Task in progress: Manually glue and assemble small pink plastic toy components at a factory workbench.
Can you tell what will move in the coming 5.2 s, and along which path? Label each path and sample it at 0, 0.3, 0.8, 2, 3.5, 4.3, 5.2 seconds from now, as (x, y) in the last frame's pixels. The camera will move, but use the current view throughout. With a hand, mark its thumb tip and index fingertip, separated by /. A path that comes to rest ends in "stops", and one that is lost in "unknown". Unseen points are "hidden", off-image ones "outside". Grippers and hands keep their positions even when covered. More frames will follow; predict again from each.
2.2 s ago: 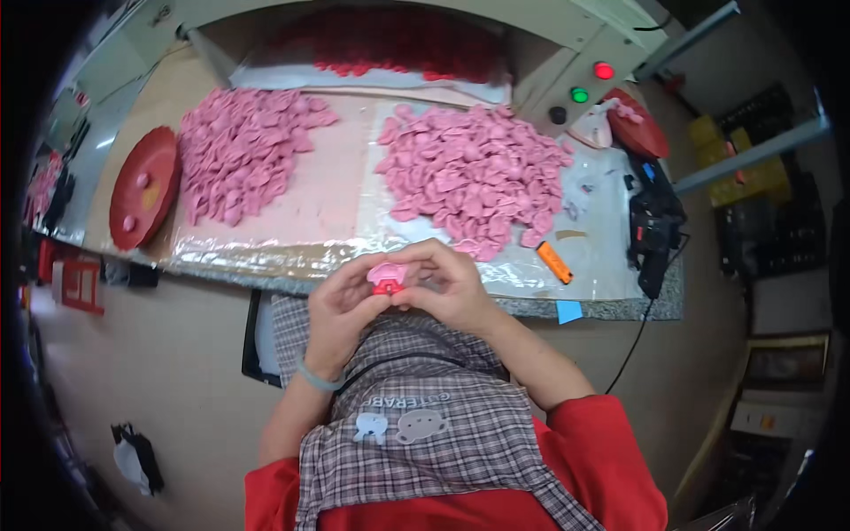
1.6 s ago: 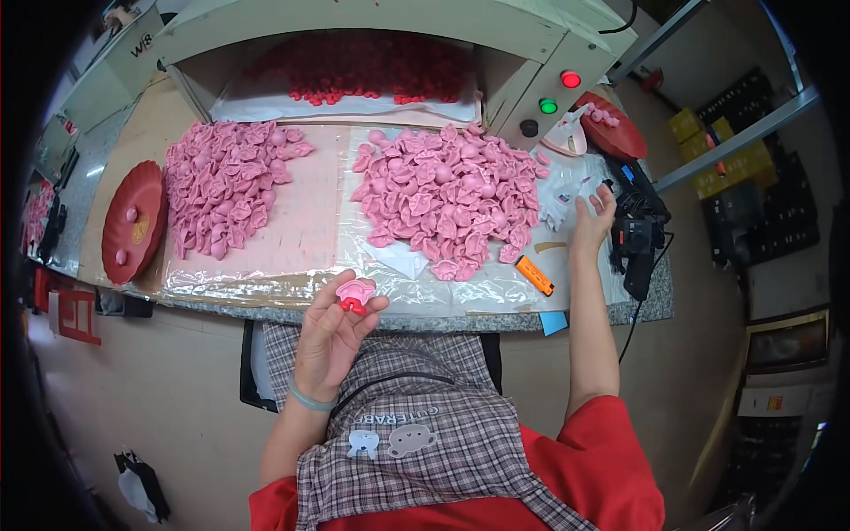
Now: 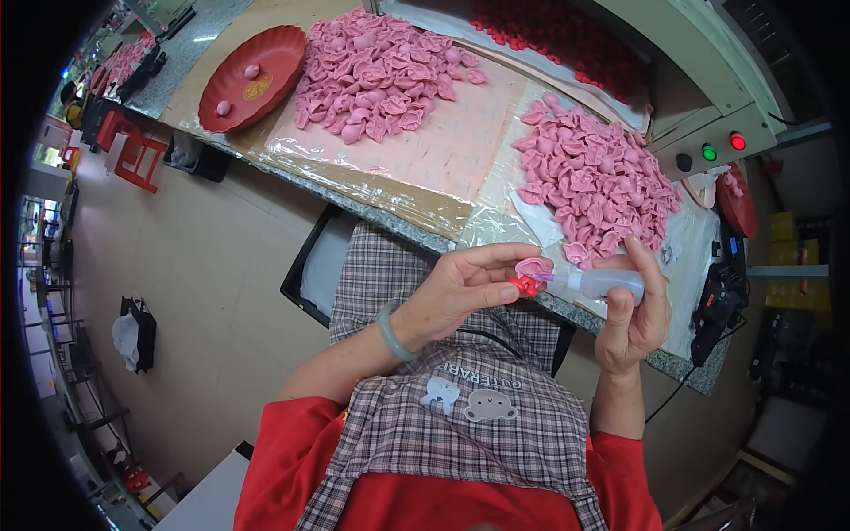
pink toy body with red feet: (531, 275) hidden hidden hidden (530, 279) (524, 268) (519, 260)
right hand: (613, 286)/(631, 237) (603, 294)/(629, 241) (599, 293)/(624, 243) (588, 296)/(617, 247) (599, 292)/(627, 248) (586, 301)/(620, 261) (589, 298)/(623, 260)

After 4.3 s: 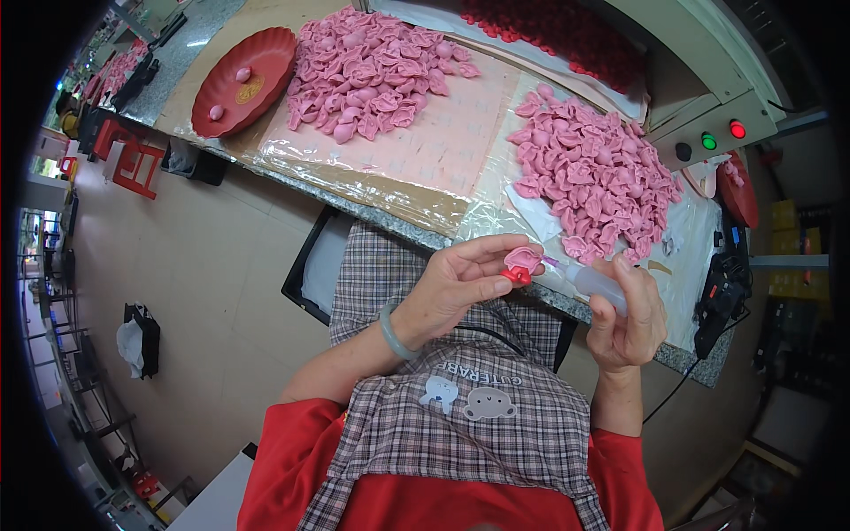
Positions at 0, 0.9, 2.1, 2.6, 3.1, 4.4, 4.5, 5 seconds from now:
translucent glue bottle with purple nozzle: (594, 283) (597, 281) (586, 288) (585, 283) (588, 278) (579, 283) (579, 283) (649, 236)

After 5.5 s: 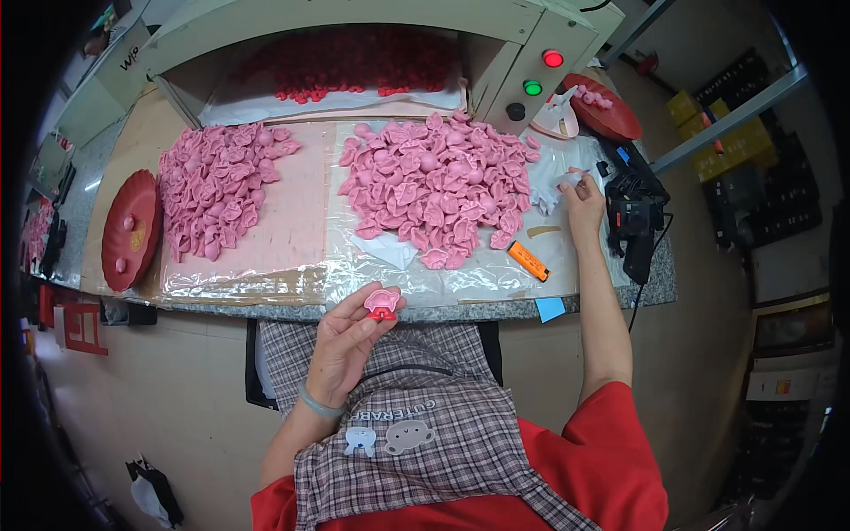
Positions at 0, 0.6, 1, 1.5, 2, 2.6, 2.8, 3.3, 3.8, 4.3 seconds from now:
pink toy body with red feet: (382, 305) (386, 303) (382, 305) (383, 307) (390, 309) (406, 319) (409, 321) (411, 322) (407, 322) (394, 307)
translucent glue bottle with purple nozzle: (572, 179) (553, 181) stops
pink rounded toy shell half: (501, 240) (501, 240) (494, 249) (481, 275) (482, 284) (429, 317) (416, 317) (415, 319) (409, 320) (400, 307)
left hand: (373, 320)/(378, 282) (376, 318)/(382, 280) (372, 320)/(378, 281) (374, 321)/(380, 282) (376, 318)/(385, 287) (396, 326)/(403, 297) (402, 330)/(405, 298) (408, 334)/(410, 303) (407, 334)/(406, 303) (384, 309)/(390, 277)
right hand: (565, 185)/(571, 169) (528, 227)/(530, 219) (501, 254)/(505, 246) (488, 264)/(493, 268) (488, 284)/(487, 274) (442, 324)/(431, 305) (428, 327)/(416, 310) (428, 326)/(416, 310) (424, 324)/(412, 311) (409, 324)/(392, 288)

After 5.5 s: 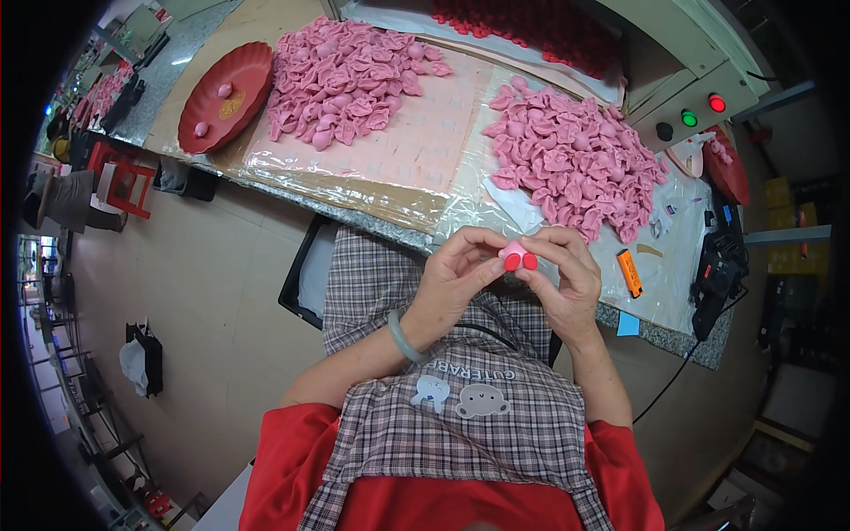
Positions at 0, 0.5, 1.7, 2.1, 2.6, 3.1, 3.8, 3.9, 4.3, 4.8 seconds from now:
pink toy body with red feet: (518, 258) (522, 266) (502, 256) (469, 230) (496, 248) (509, 256) (499, 270) (504, 268) (500, 259) (506, 269)
pink rounded toy shell half: (518, 252) (519, 261) (502, 254) (471, 236) (503, 254) (515, 261) (510, 271) (510, 273) (508, 257) (512, 266)
small white wiping cloth: (659, 223) (659, 223) (659, 223) (659, 223) (659, 223) (659, 223) (520, 262) (527, 256) (539, 272) (543, 273)
left hand: (500, 263)/(504, 240) (505, 274)/(506, 259) (501, 270)/(506, 234) (470, 248)/(469, 212) (491, 261)/(498, 232) (503, 266)/(513, 237) (503, 286)/(508, 242) (502, 286)/(509, 243) (499, 280)/(508, 238) (504, 287)/(517, 250)
right hand: (518, 272)/(526, 242) (521, 281)/(527, 250) (511, 266)/(515, 236) (534, 259)/(532, 238) (632, 255)/(634, 245) (666, 234)/(670, 227) (528, 260)/(525, 251) (538, 253)/(536, 240) (544, 271)/(536, 254) (528, 272)/(535, 262)

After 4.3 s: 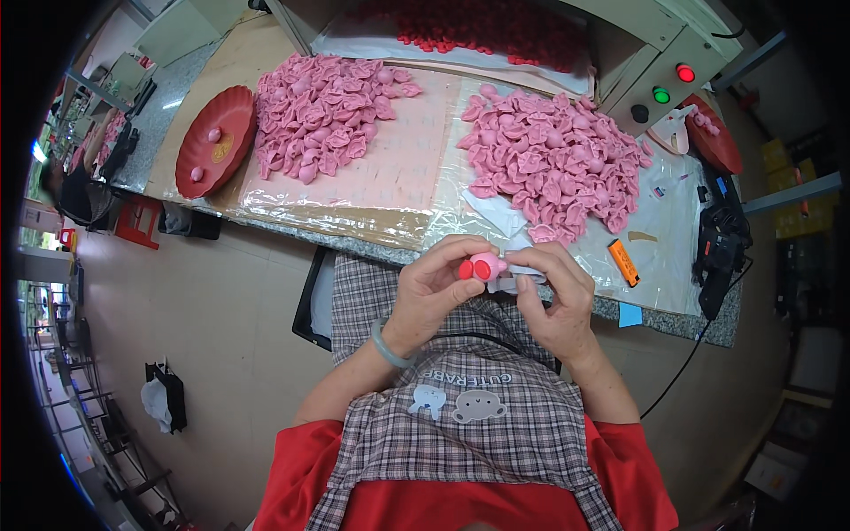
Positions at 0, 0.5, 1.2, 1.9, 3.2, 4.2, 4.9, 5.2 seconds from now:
pink toy body with red feet: (481, 267) (489, 276) (490, 272) (482, 277) (493, 284) (462, 256) (474, 252) (477, 253)
pink rounded toy shell half: (489, 264) (494, 272) (493, 268) (488, 275) (497, 280) (468, 257) (476, 257) (479, 257)
small white wiping cloth: (521, 275) (526, 275) (527, 281) (522, 278) (516, 257) (539, 255) (613, 222) (628, 218)
left hand: (482, 287)/(486, 245) (488, 293)/(496, 255) (493, 291)/(496, 251) (492, 292)/(492, 260) (497, 294)/(497, 262) (466, 267)/(470, 238) (455, 247)/(489, 245) (455, 247)/(489, 245)
right hand: (526, 273)/(514, 257) (511, 276)/(515, 265) (512, 273)/(516, 262) (507, 276)/(510, 264) (506, 260)/(508, 252) (569, 257)/(568, 245) (636, 223)/(637, 214) (665, 224)/(662, 211)

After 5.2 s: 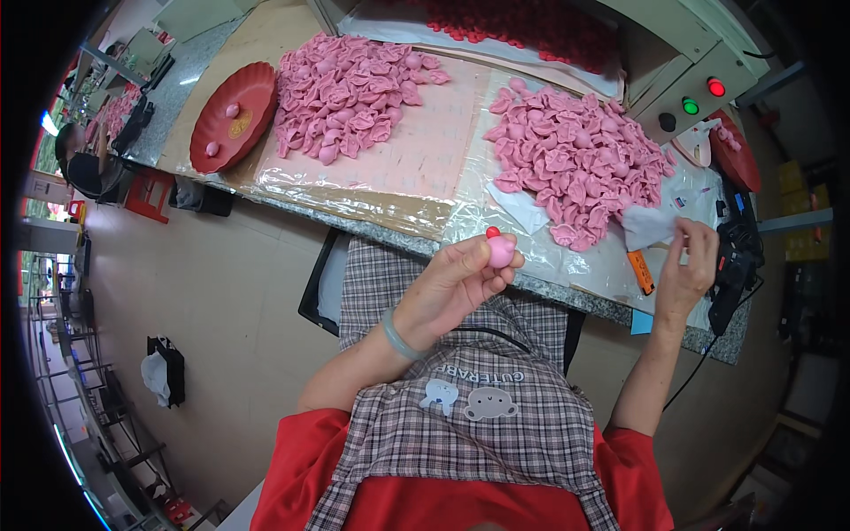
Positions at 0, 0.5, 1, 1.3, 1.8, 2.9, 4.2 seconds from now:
pink toy body with red feet: (499, 248) (517, 270) (523, 276) (526, 272) (534, 276) (536, 276) (514, 278)
pink rounded toy shell half: (501, 252) (525, 269) (523, 272) (522, 269) (528, 275) (530, 275) (514, 278)
left hand: (479, 240)/(512, 241) (524, 290)/(527, 251) (526, 295)/(524, 263) (525, 287)/(526, 255) (518, 281)/(521, 266) (519, 283)/(522, 265) (517, 294)/(524, 263)
right hand: (684, 236)/(683, 223) (551, 281)/(554, 263) (538, 281)/(539, 264) (536, 281)/(539, 254) (524, 288)/(533, 256) (523, 287)/(537, 255) (511, 289)/(529, 262)

